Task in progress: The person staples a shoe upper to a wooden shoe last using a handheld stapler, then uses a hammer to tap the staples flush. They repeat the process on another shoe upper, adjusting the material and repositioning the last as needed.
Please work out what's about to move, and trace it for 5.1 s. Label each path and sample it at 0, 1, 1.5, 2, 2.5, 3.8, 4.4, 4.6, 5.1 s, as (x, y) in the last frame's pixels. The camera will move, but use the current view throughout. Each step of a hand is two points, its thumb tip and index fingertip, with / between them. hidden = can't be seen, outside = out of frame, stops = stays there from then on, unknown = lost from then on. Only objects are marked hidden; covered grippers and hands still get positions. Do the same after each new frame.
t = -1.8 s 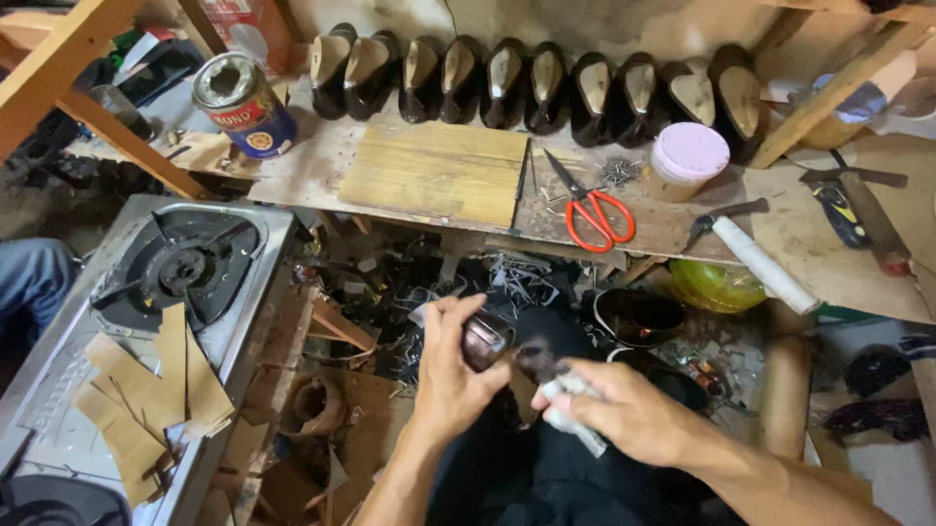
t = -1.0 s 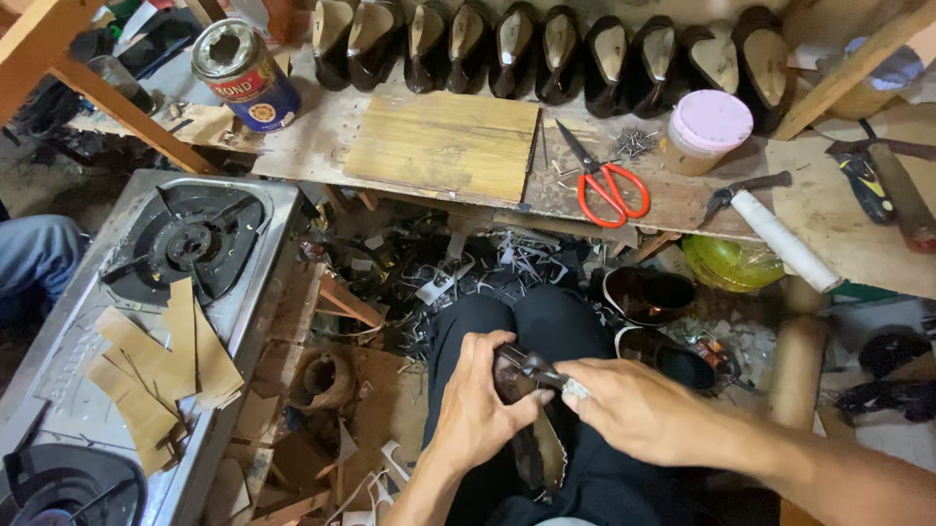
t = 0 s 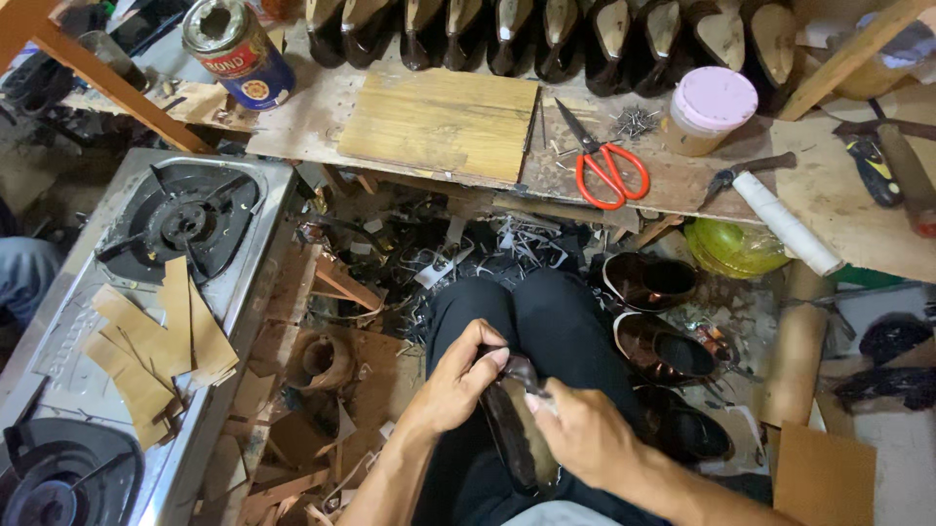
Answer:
dark brown shoe on a wooden last: (519, 427) (530, 408) (529, 411) (531, 414) (537, 419) (537, 434) (525, 422) (526, 418) (502, 383)
lasting pliers with white-wrapped handles: (538, 392) (550, 361) (551, 376) (557, 374) (564, 384) (560, 394) (541, 390) (586, 451) (536, 377)
left hand: (501, 357)/(501, 355) (528, 368)/(521, 304) (524, 353)/(524, 316) (524, 365)/(526, 319) (527, 368)/(529, 328) (523, 379)/(528, 343) (494, 331)/(518, 342) (489, 328)/(513, 340) (457, 317)/(480, 312)
right hand: (533, 404)/(543, 399) (578, 388)/(558, 340) (559, 404)/(555, 357) (570, 392)/(562, 340) (570, 403)/(560, 360) (560, 409)/(568, 398) (535, 399)/(552, 395) (544, 425)/(555, 407) (523, 382)/(533, 381)

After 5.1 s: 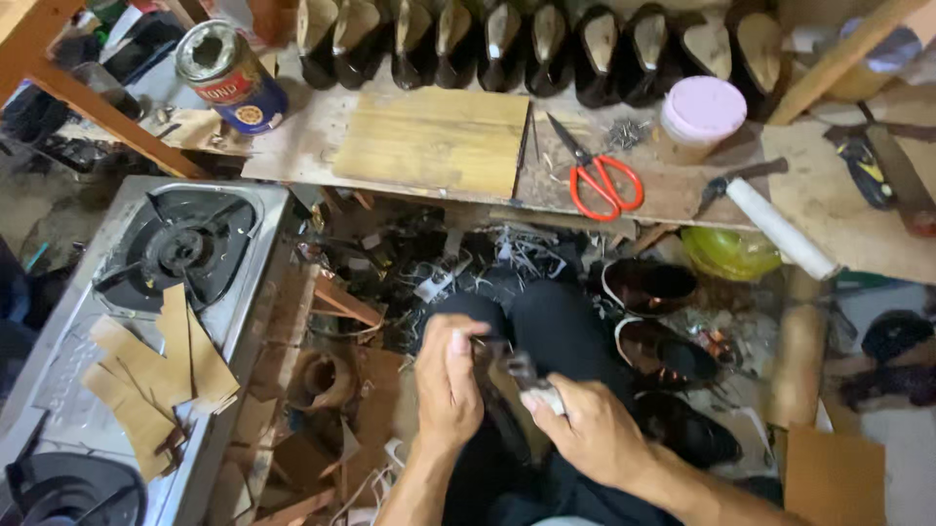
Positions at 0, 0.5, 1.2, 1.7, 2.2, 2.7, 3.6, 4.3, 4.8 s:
dark brown shoe on a wooden last: (506, 402) (476, 346) (474, 348) (478, 355) (475, 361) (502, 323) (524, 315) (527, 322) (530, 324)
lasting pliers with white-wrapped handles: (540, 394) (515, 384) (485, 399) (484, 408) (487, 432) (569, 472) (557, 447) stops
hammer with white handle: (768, 216) (768, 216) (768, 216) (768, 216) (768, 216) (768, 216) (711, 205) (511, 365) (490, 342)
left hand: (458, 336)/(481, 330) (462, 370)/(450, 330) (448, 368)/(445, 331) (459, 379)/(453, 342) (459, 396)/(456, 358) (432, 324)/(450, 307) (486, 356)/(477, 317) (486, 364)/(463, 310) (486, 364)/(463, 312)
right hand: (528, 399)/(538, 397) (533, 403)/(504, 345) (504, 413)/(492, 359) (507, 429)/(498, 371) (502, 441)/(496, 394) (582, 469)/(567, 433) (706, 231)/(724, 195) (513, 387)/(511, 354) (509, 376)/(503, 346)

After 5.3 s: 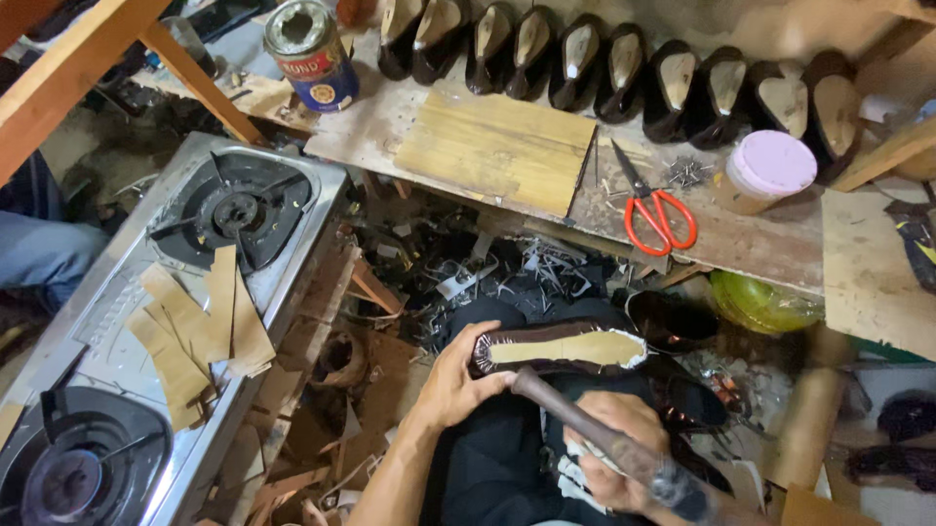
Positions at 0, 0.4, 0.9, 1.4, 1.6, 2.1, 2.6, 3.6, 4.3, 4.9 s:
dark brown shoe on a wooden last: (560, 351) (569, 354) (568, 348) (569, 348) (567, 349) (552, 366) (554, 369) (548, 363) (560, 364) (561, 373)
hammer with white handle: (607, 446) (562, 399) (595, 416) (569, 387) (597, 401) (637, 393) (683, 391) (654, 407) (657, 410) (728, 326)
left hand: (510, 383)/(497, 327) (504, 367)/(503, 324) (521, 377)/(502, 321) (518, 377)/(502, 325) (523, 378)/(500, 325) (517, 403)/(490, 344) (516, 406)/(486, 346) (541, 490)/(541, 480) (552, 406)/(553, 318) (560, 409)/(545, 338)
right hand: (560, 439)/(563, 392) (536, 406)/(540, 366) (555, 419)/(563, 377) (549, 415)/(551, 394) (560, 410)/(552, 391) (622, 402)/(627, 387) (651, 393)/(653, 374) (625, 410)/(638, 389) (632, 411)/(647, 378) (699, 344)/(722, 323)

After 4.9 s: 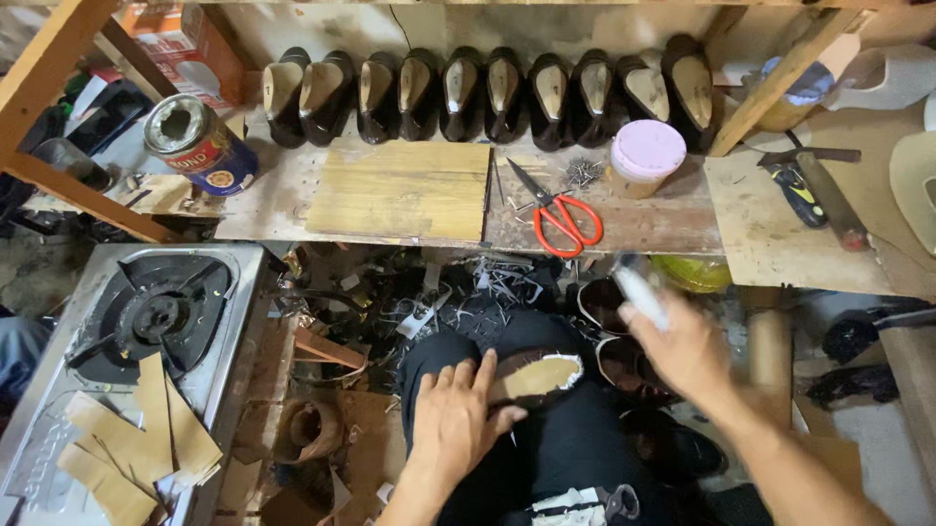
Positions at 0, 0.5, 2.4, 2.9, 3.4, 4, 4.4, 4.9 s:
dark brown shoe on a wooden last: (515, 380) (514, 397) (481, 409) (483, 406) (481, 411) (507, 376) (506, 381) (485, 368)
hammer with white handle: (643, 297) (677, 240) stops
left hand: (516, 416)/(487, 351) (505, 422)/(486, 379) unknown
right hand: (628, 319)/(645, 293) (682, 263)/(686, 232) (496, 344)/(490, 309) (498, 353)/(493, 320) (527, 373)/(523, 351) (550, 398)/(546, 377) (578, 509)/(562, 484) (513, 254)/(512, 234)

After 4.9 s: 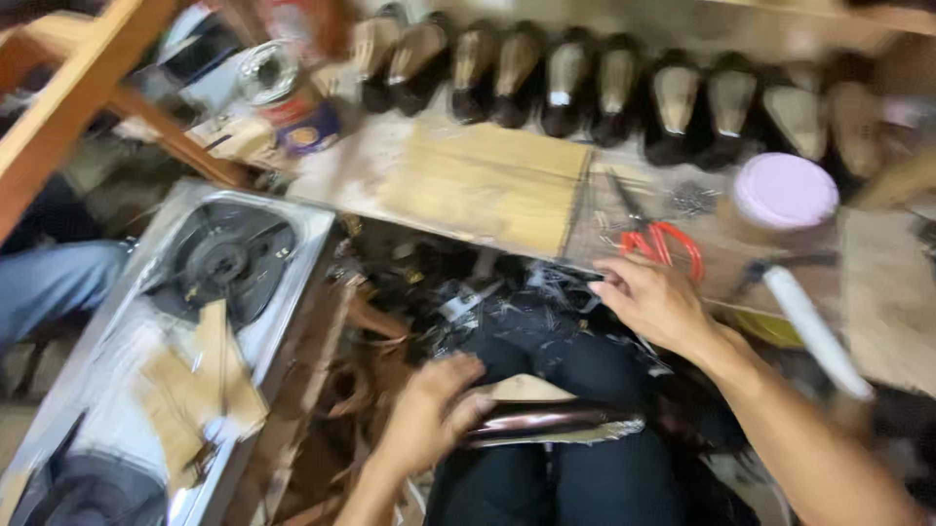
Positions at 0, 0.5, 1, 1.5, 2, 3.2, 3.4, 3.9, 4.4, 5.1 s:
dark brown shoe on a wooden last: (548, 416) (548, 416) (548, 416) (548, 416) (538, 404) (537, 392) (541, 394) (550, 397) (547, 392) (549, 389)
hammer with white handle: (804, 319) (804, 319) (804, 319) (804, 319) (804, 319) (804, 319) (804, 319) (778, 319) (620, 439) (662, 445)
tan cardboard strip: (214, 355) (194, 338) (80, 404) (328, 427) (556, 358) (542, 391) (544, 393) (556, 399) (548, 392) (552, 392)
left hand: (471, 402)/(465, 366) (209, 352)/(199, 361) (111, 459)/(95, 436) (299, 486)/(308, 471) (471, 437)/(461, 387) (497, 383)/(489, 361) stops
right hand: (597, 289)/(599, 264) (554, 272)/(557, 255) (551, 288)/(550, 266) (495, 364)/(478, 331) (606, 350)/(601, 338) (587, 387)/(582, 374) (597, 380)/(598, 365) (756, 336)/(782, 310) (604, 454)/(606, 430) (640, 461)/(650, 452)

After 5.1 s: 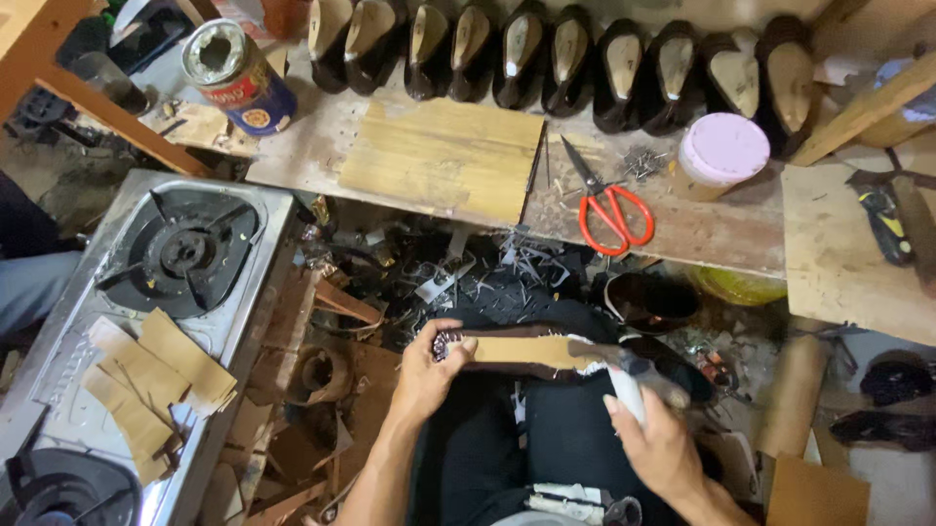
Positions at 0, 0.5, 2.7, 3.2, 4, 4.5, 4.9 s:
dark brown shoe on a wooden last: (524, 352) (500, 370) hidden outside hidden hidden hidden
hammer with white handle: (629, 392) (573, 358) (723, 239) (723, 239) (723, 239) (723, 239) hidden
tan cardboard strip: (524, 351) (502, 383) hidden hidden hidden hidden hidden
beige shoe upper on a last: hidden hidden outside outside (398, 151) (407, 243) (298, 286)
left hand: (470, 345)/(461, 330) (447, 354)/(458, 353) unknown
right hand: (610, 409)/(619, 400) (564, 377)/(571, 336) (575, 220)/(583, 200) (577, 229)/(586, 210) (581, 208)/(588, 189) (437, 300)/(445, 259) (279, 297)/(267, 269)

